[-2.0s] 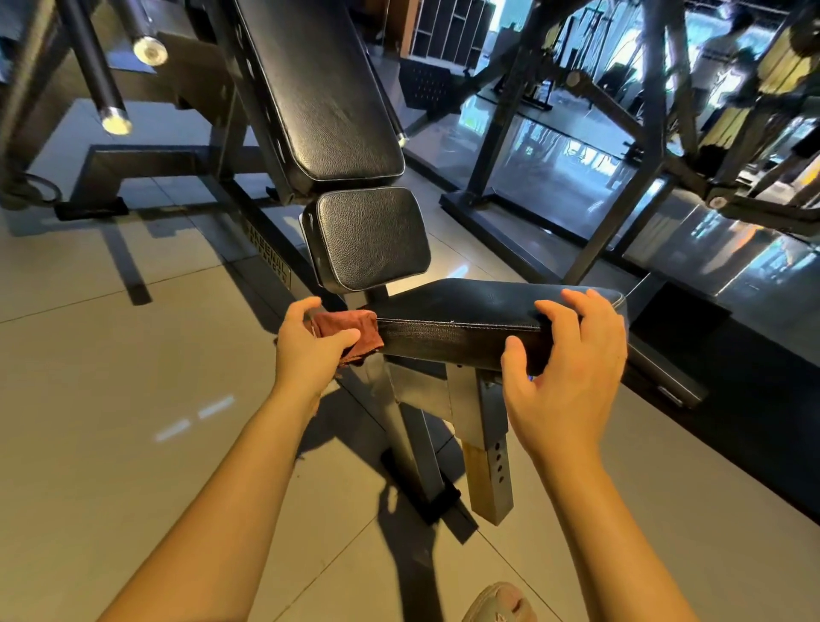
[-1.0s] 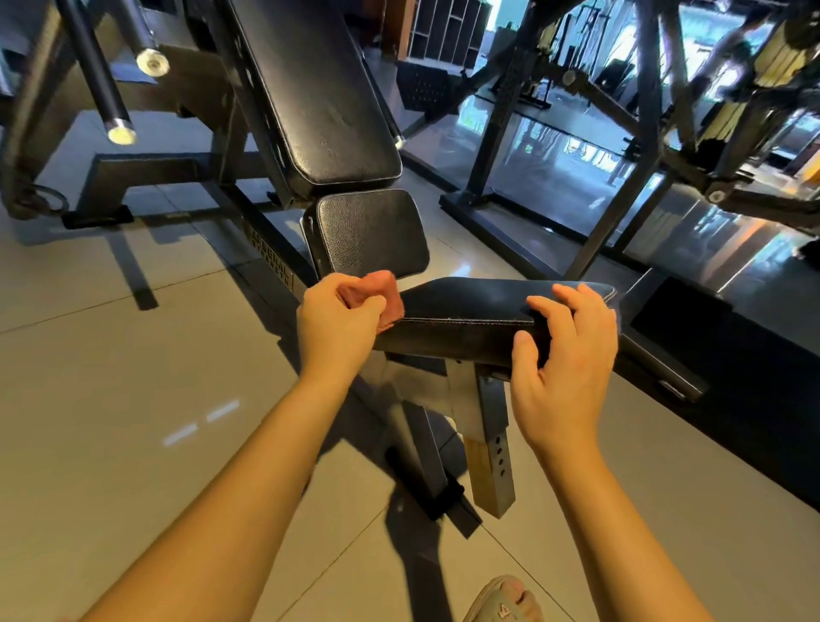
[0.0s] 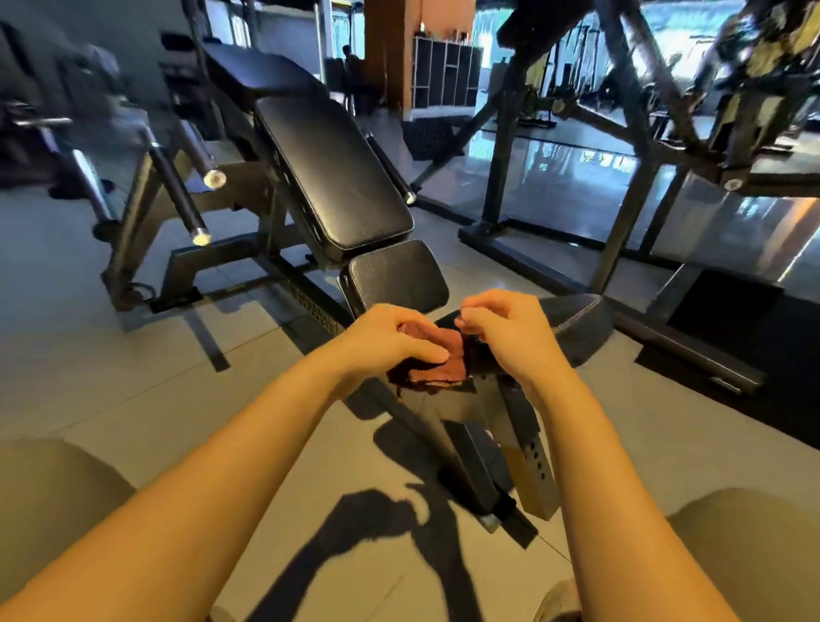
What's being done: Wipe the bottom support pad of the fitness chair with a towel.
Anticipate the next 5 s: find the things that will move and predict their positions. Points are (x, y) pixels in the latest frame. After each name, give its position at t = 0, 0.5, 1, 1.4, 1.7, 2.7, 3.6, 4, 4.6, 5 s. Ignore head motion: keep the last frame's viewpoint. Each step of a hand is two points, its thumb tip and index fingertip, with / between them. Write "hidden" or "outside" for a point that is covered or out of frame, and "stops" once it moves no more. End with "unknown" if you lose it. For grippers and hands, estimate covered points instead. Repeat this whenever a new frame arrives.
reddish-brown towel: (436, 355) (343, 341) (345, 327) (334, 279) (346, 319) (334, 286) (336, 291) (335, 289) (330, 271) (342, 325)
left hand: (448, 350)/(451, 338) (354, 331)/(348, 327) (346, 317)/(346, 314) (337, 270)/(332, 267) (352, 309)/(349, 306) (339, 277)/(335, 275) (341, 279)/(338, 276) (340, 278)/(337, 275) (337, 263)/(333, 261) (355, 315)/(343, 315)
right hand: (465, 310)/(454, 310) (366, 331)/(371, 336) (378, 288)/(387, 271) (366, 290)/(377, 262) (368, 290)/(377, 261) (364, 287)/(377, 262) (370, 292)/(381, 264) stops

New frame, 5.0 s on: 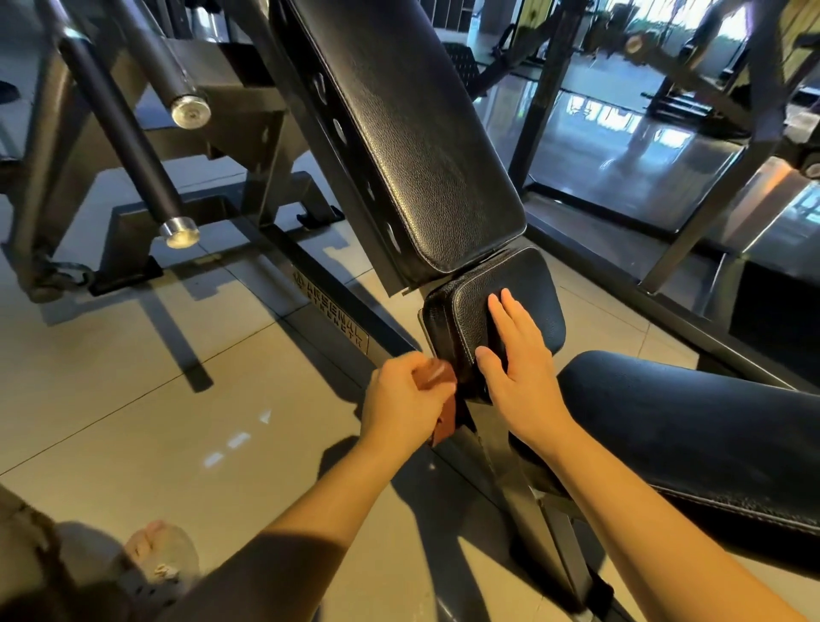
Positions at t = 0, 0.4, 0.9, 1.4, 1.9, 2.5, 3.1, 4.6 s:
reddish-brown towel: (437, 398) (415, 306) (440, 360) (450, 381) (460, 403) (383, 320) (375, 258) (372, 233)
left hand: (453, 377)/(441, 384) (429, 294)/(414, 295) (450, 365)/(445, 343) (459, 387)/(453, 370) (472, 408)/(468, 385) (379, 318)/(382, 306) (376, 232)/(370, 227) (378, 212)/(372, 211)
right hand: (481, 342)/(494, 291) (481, 343)/(494, 291) (481, 343)/(494, 291) (484, 344)/(494, 292) (485, 345)/(493, 293) (478, 265)/(467, 264) (436, 213)/(434, 208) (426, 208)/(425, 169)

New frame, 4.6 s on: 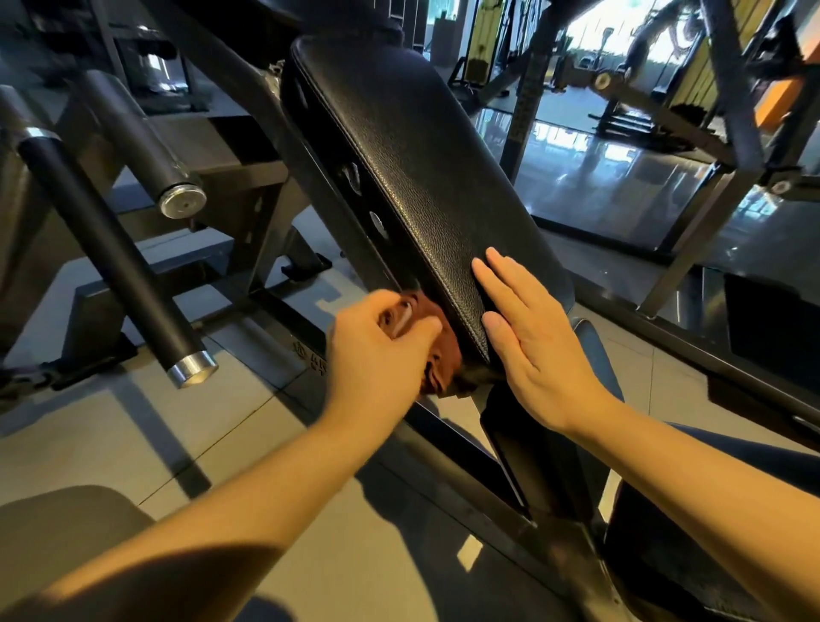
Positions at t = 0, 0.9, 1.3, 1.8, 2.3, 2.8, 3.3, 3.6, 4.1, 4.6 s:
reddish-brown towel: (428, 341) (417, 312) (403, 306) (380, 265) (379, 255) (389, 276) (441, 350) (379, 263) (359, 237) (351, 219)
left hand: (432, 316)/(426, 316) (417, 289)/(405, 298) (405, 282)/(400, 288) (386, 242)/(380, 245) (374, 227)/(365, 242) (387, 249)/(383, 257) (445, 317)/(439, 321) (380, 234)/(378, 240) (363, 209)/(355, 207) (353, 192)/(346, 197)
right hand: (492, 310)/(480, 260) (486, 311)/(476, 258) (487, 309)/(474, 257) (488, 308)/(476, 256) (488, 310)/(475, 259) (487, 312)/(475, 260) (490, 312)/(477, 260) (494, 314)/(476, 260) (471, 274)/(459, 242) (442, 207)/(428, 192)

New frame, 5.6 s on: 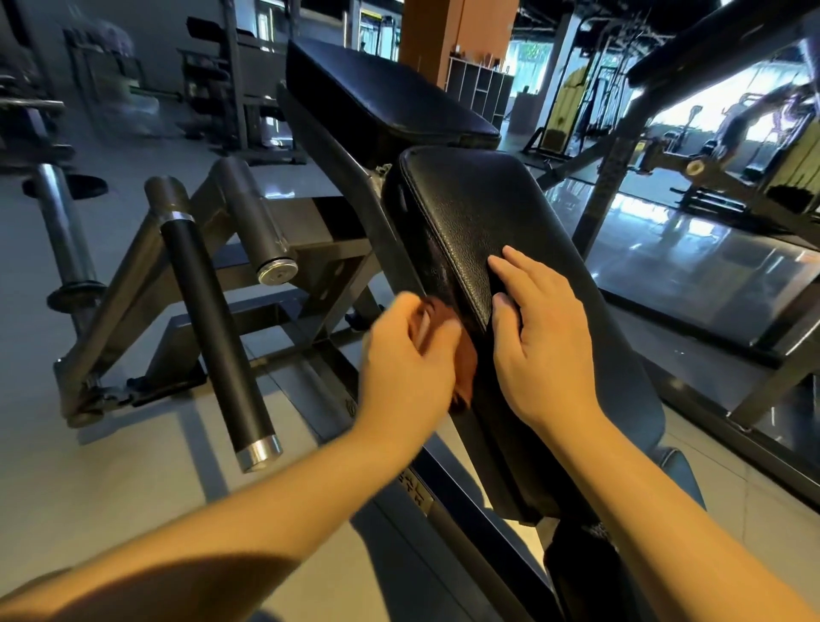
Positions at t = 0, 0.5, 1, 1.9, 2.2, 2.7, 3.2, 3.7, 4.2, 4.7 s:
reddish-brown towel: (446, 349) (442, 352) (444, 363) (442, 343) (403, 242) (414, 267) (413, 247) (434, 306) (434, 302) (411, 292)
left hand: (452, 321)/(452, 322) (451, 319)/(447, 320) (460, 329)/(458, 327) (447, 311)/(447, 308) (405, 211)/(400, 208) (422, 238)/(419, 237) (418, 216)/(415, 215) (441, 279)/(437, 283) (448, 270)/(441, 272) (427, 263)/(421, 262)

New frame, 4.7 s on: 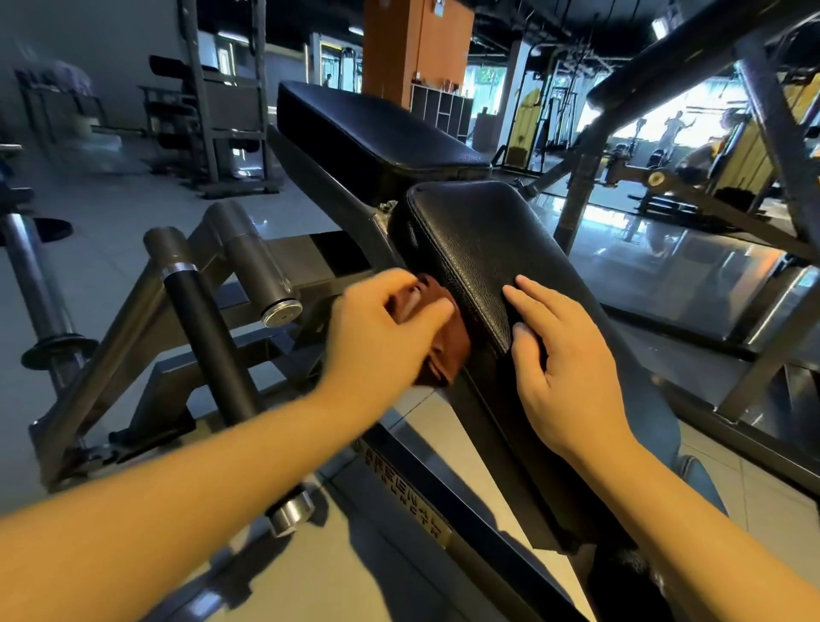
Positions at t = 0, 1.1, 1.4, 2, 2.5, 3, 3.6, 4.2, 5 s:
reddish-brown towel: (433, 328) (401, 264) (415, 287) (397, 258) (417, 290) (410, 267) (422, 260) (463, 362) (422, 236)
left hand: (447, 298)/(441, 297) (406, 241)/(396, 230) (413, 256)/(419, 245) (408, 230)/(407, 221) (420, 257)/(422, 249) (412, 223)/(414, 225) (425, 224)/(424, 225) (461, 315)/(462, 313) (415, 195)/(407, 195)

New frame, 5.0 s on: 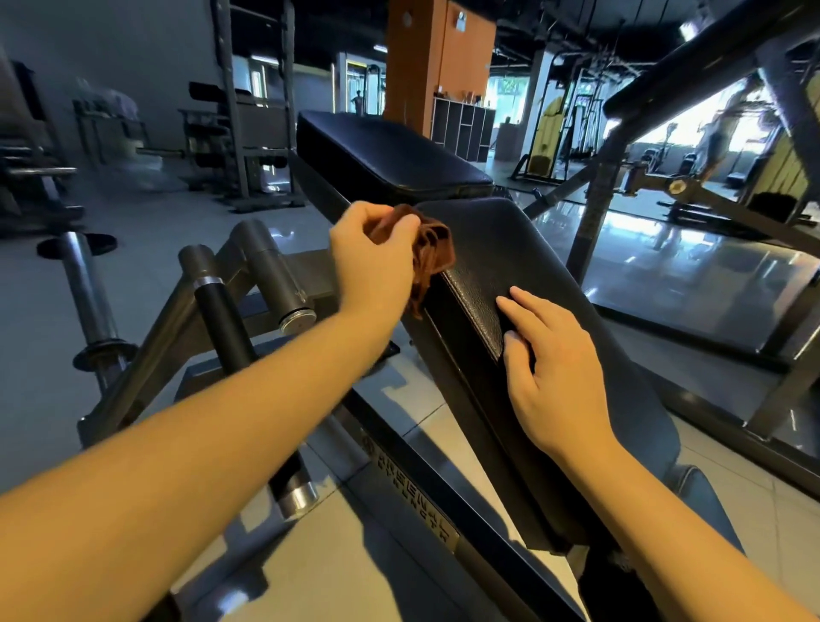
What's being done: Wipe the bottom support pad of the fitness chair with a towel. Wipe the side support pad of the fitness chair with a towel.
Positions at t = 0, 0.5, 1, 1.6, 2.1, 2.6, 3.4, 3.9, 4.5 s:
reddish-brown towel: (420, 250) (452, 313) (446, 326) (407, 457) (160, 565) outside hidden hidden hidden
left hand: (413, 213)/(406, 214) (450, 277)/(447, 275) (442, 287)/(440, 286) (417, 405)/(408, 393) (161, 474)/(158, 464) outside unknown
right hand: (513, 330)/(500, 295) (527, 329)/(504, 294) (534, 336)/(504, 297) (494, 339)/(471, 324) (204, 504)/(221, 521) outside unknown

